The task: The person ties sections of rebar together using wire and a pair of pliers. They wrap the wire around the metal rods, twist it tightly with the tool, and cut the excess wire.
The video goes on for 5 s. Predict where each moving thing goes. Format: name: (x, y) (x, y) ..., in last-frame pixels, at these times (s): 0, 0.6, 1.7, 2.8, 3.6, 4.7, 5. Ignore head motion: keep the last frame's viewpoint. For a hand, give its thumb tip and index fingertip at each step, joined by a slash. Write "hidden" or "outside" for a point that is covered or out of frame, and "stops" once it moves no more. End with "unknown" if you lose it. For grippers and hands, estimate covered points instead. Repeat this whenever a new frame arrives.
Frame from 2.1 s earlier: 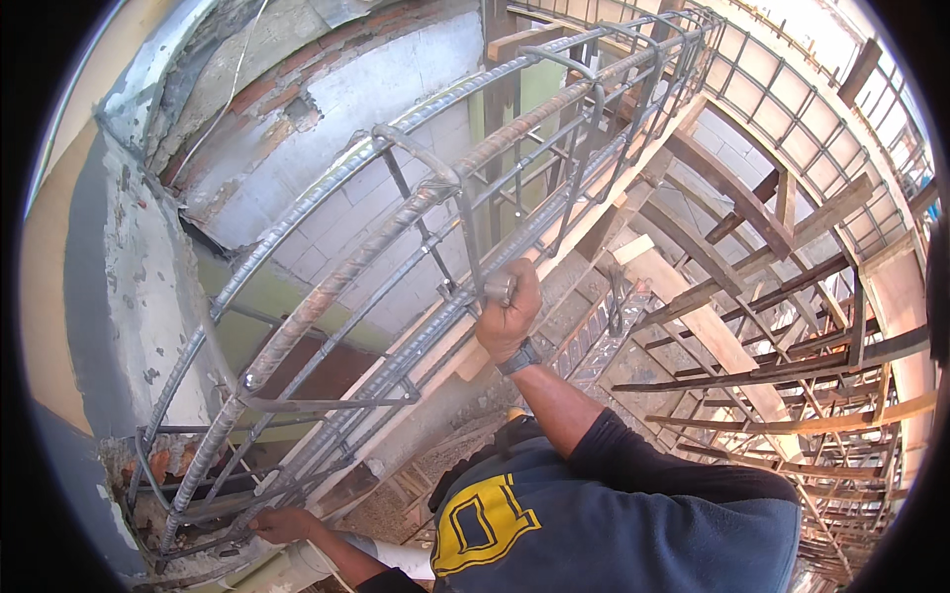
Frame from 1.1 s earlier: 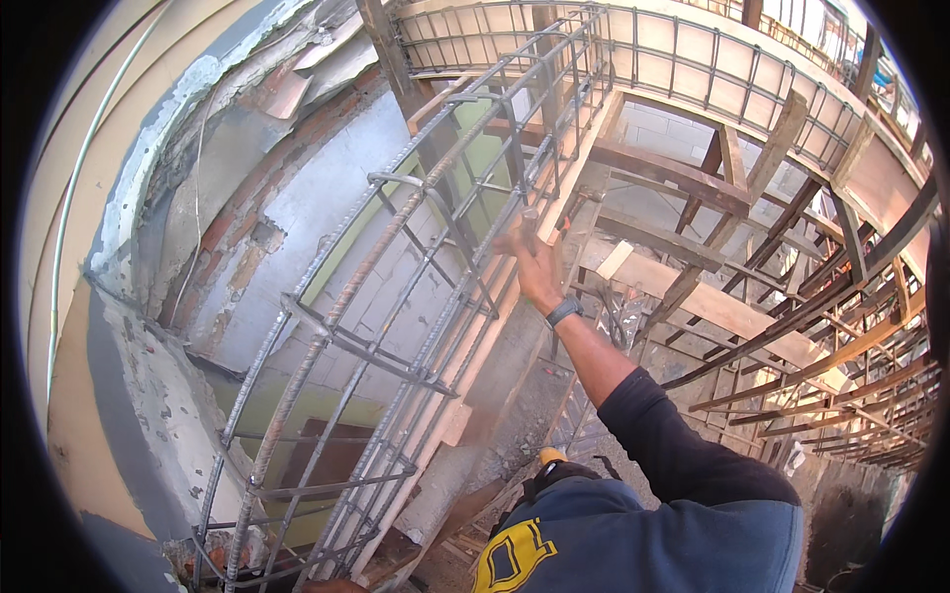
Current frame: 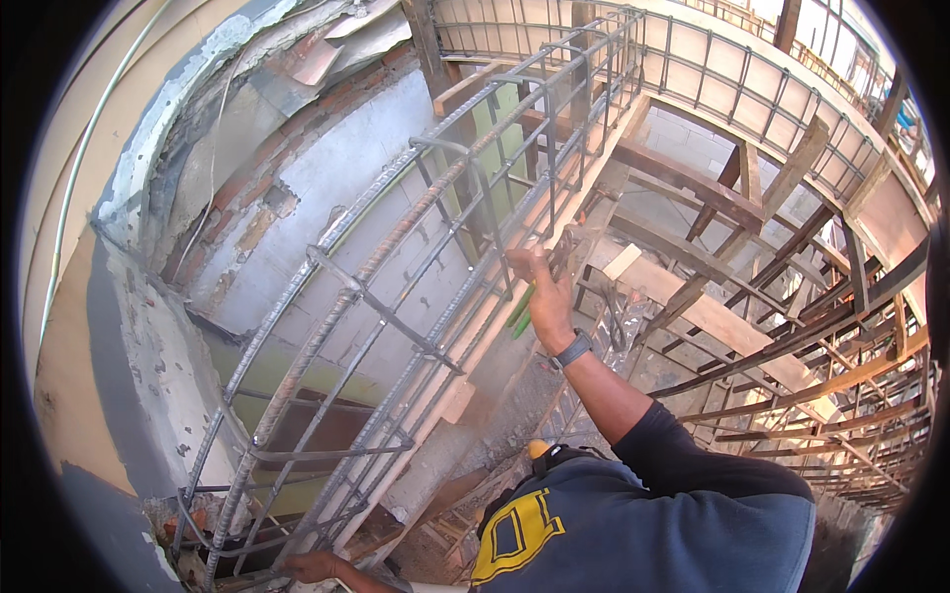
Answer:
green-handled pliers: (540, 279) (583, 343) (530, 143) (520, 171) stops
long ribbed steel rebar rod: hidden hidden hidden (410, 396) (411, 393) (407, 392) (435, 348)
left hand: (277, 555)/(283, 554) (494, 528)/(479, 528) outside (469, 494)/(463, 487) (338, 433)/(326, 416) (362, 419)/(350, 418) (363, 419)/(355, 413)
right hand: (541, 249)/(522, 260) (574, 330)/(566, 342) (471, 89)/(485, 112) (480, 326)/(477, 317) (433, 325)/(420, 318) (425, 363)/(418, 359) (409, 368)/(400, 364)

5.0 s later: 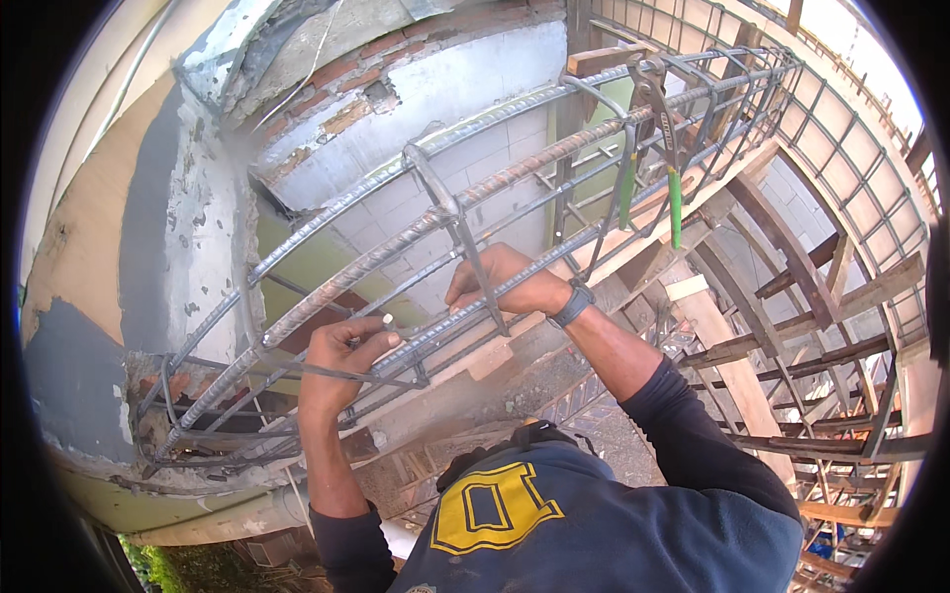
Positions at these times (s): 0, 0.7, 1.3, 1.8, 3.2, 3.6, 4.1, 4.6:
long ribbed steel rebar rod: (497, 296) (480, 304) (406, 339) (401, 348) (354, 359) (353, 362) (368, 361) (365, 355)
left hand: (393, 340)/(387, 329) (315, 341)/(312, 334) (298, 420)/(279, 412) (275, 414)/(267, 393) (251, 430)/(230, 424) (249, 435)/(233, 439) (281, 442)/(270, 443) (289, 440)/(296, 438)
right hand: (462, 306)/(454, 298) (553, 275)/(570, 255) (543, 244)/(529, 244) (535, 230)/(513, 238) (554, 226)/(532, 228) (543, 231)/(524, 232) (536, 223)/(520, 228) (521, 229)/(506, 235)

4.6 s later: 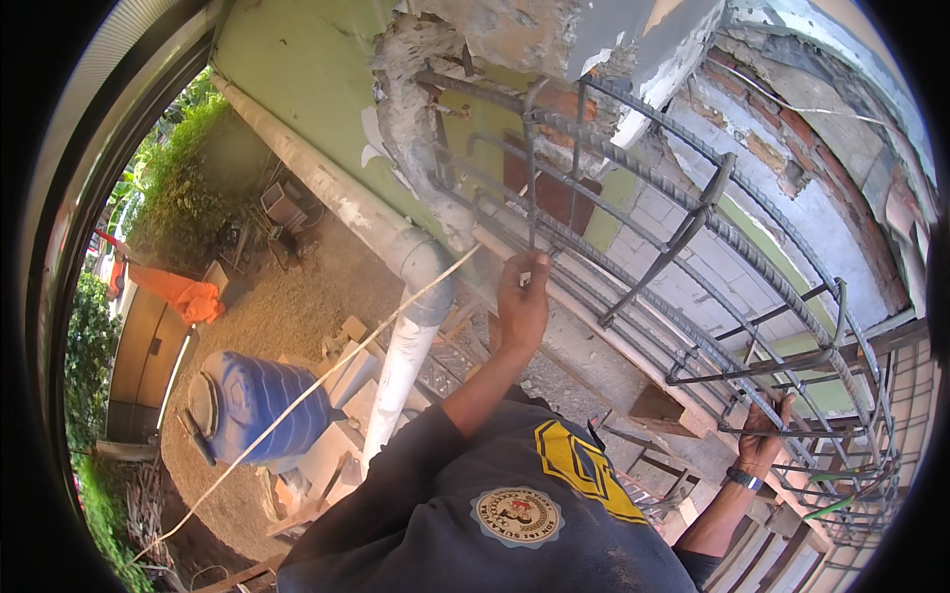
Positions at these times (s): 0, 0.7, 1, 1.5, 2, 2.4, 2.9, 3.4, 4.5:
long ribbed steel rebar rod: (675, 317) (688, 345) (688, 348) (683, 337) (678, 322) (682, 313) (682, 310) (677, 302) (674, 296)
left hand: (545, 260)/(539, 260) (548, 235)/(561, 227) (535, 225)/(544, 212) (579, 256)/(590, 241) (579, 250)/(569, 227) (581, 241)/(587, 219) (566, 229)/(574, 206) stops
right hand: (789, 401)/(781, 390) (800, 437)/(776, 399) (774, 456)/(768, 432) (787, 452)/(784, 431) (774, 437)/(769, 418) (775, 428)/(767, 411) (780, 427)/(775, 408) (778, 419)/(774, 404) (769, 406)/(766, 395)

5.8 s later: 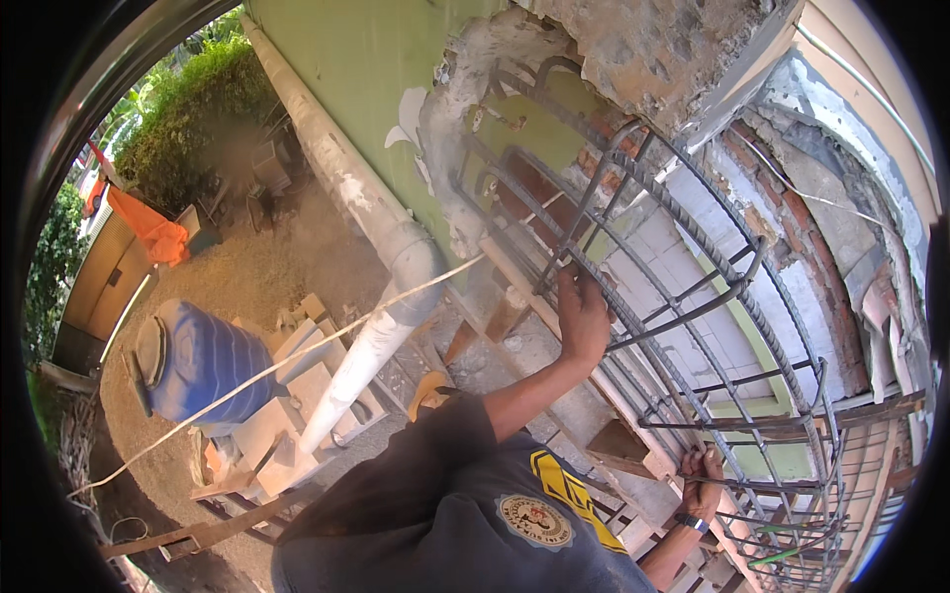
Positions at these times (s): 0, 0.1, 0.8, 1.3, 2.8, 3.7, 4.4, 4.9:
left hand: (592, 269)/(590, 268) (595, 275)/(593, 272) (573, 276)/(586, 278) (583, 269)/(590, 273) (562, 267)/(576, 276) (568, 257)/(585, 247) (578, 255)/(584, 253) (580, 259)/(588, 253)
right hand: (713, 451)/(708, 446) (711, 451)/(709, 448) (717, 462)/(721, 456) (722, 452)/(723, 447) (705, 451)/(705, 448) (742, 444)/(728, 443) (741, 456)/(720, 449) (740, 452)/(725, 442)

